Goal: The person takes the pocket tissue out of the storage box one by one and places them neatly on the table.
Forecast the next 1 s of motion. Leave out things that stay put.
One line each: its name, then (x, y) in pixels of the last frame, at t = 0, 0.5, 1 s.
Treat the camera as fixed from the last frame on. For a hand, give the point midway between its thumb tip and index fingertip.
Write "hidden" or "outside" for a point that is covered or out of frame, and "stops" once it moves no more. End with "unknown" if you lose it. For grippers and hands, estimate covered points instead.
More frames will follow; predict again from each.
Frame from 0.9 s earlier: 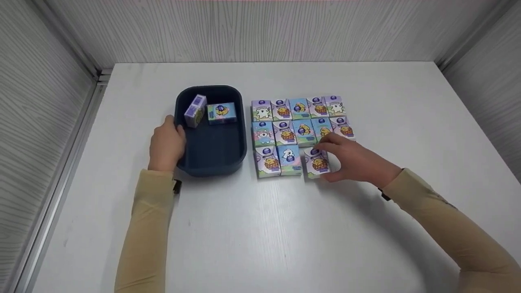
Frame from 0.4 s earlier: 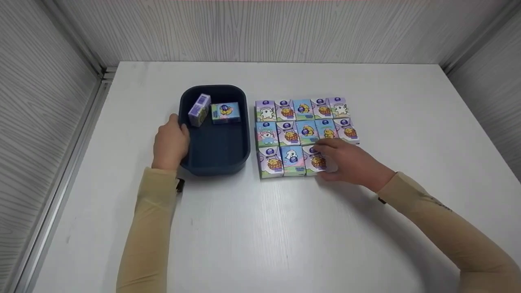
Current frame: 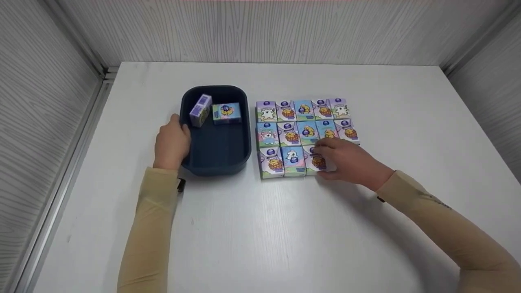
right hand: (313, 161) (290, 140) (239, 114)

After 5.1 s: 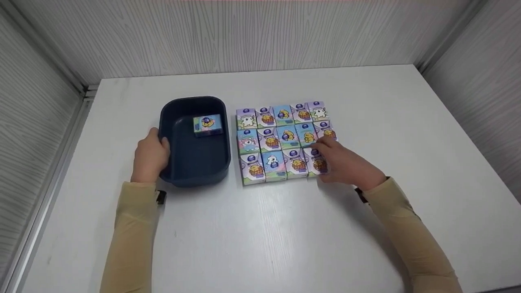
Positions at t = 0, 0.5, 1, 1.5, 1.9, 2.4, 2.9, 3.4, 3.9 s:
blue pocket tissue pack: (208, 125) (208, 125) (208, 125) (207, 125) (204, 128) (205, 143) (213, 130) (297, 128) (340, 156)
right hand: (311, 159) (311, 158) (260, 131) (203, 123) (196, 129) (199, 140) (205, 129) (286, 129) (332, 157)

